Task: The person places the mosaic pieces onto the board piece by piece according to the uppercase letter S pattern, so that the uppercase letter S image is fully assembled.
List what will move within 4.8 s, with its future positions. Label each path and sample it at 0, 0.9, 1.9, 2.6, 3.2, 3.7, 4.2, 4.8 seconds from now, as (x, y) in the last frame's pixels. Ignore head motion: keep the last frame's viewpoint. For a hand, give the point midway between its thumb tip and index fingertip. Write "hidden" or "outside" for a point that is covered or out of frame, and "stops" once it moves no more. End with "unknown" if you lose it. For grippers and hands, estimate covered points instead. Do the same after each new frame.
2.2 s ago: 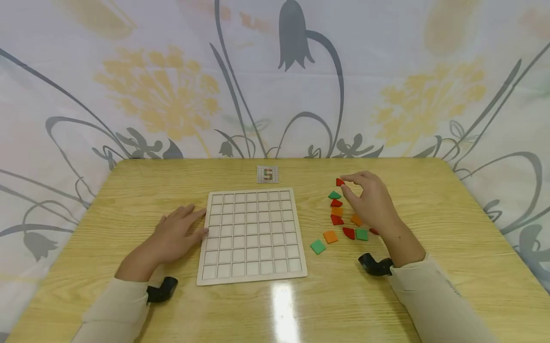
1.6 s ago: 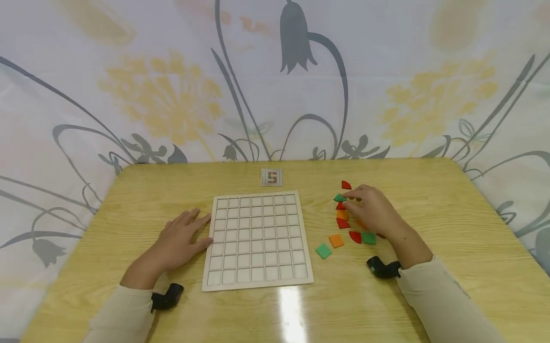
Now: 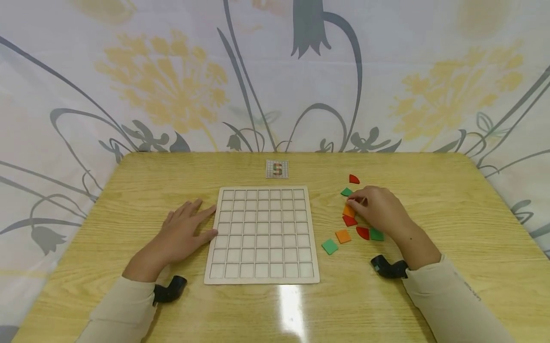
white wooden grid board: (262, 233) (263, 233) (275, 235) stops
red quarter-circle mosaic piece: (351, 202) (353, 200) (343, 191) (307, 182) (288, 177) (288, 185) (286, 201) (287, 204)
right hand: (349, 204) (354, 200) (344, 191) (309, 181) (290, 176) (289, 183) (288, 199) (288, 203)

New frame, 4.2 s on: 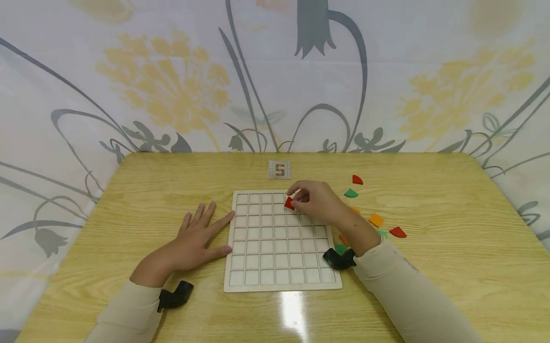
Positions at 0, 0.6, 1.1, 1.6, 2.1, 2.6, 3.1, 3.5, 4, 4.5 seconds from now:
right hand: (291, 200) (291, 204) (291, 206) (290, 207) (288, 210) (288, 209) (289, 208) (297, 204) (313, 205) (341, 191)

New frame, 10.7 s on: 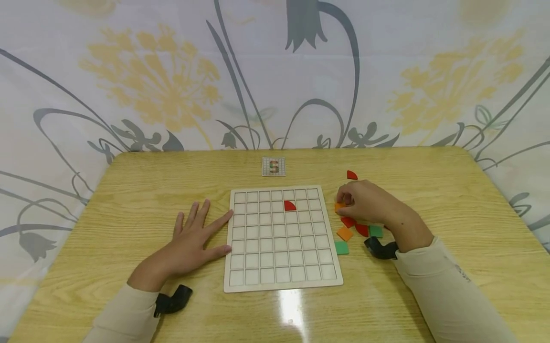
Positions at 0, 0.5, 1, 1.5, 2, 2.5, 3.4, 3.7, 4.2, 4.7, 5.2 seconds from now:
orange square mosaic piece: (339, 207) (340, 206) (336, 201) (312, 187) (292, 177) (279, 189) (278, 204) stops
right hand: (339, 209) (339, 209) (336, 203) (312, 190) (292, 182) (278, 192) (277, 206) (277, 207) (277, 207) (277, 208) (283, 197)

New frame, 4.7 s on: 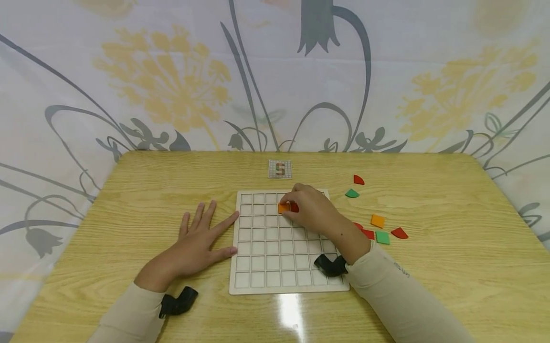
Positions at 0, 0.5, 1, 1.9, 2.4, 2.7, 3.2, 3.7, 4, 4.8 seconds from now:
green quarter-circle mosaic piece: (352, 193) (352, 193) (352, 193) (352, 193) (350, 193) (349, 193) (349, 194) (346, 195) (343, 198) (339, 193)
right hand: (283, 210) (290, 200) (311, 196) (354, 186) (350, 194) (352, 193) (351, 195) (347, 197) (346, 199) (337, 194)

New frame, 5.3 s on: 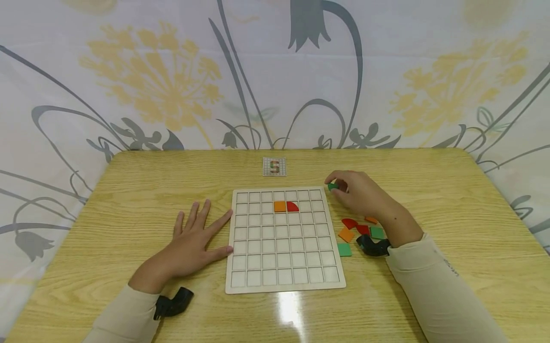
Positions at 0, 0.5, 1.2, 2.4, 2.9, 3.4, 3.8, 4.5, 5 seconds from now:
green quarter-circle mosaic piece: (332, 187) (328, 188) (313, 193) (268, 202) (266, 204) (268, 206) stops
right hand: (329, 188) (328, 188) (315, 195) (273, 202) (269, 204) stops

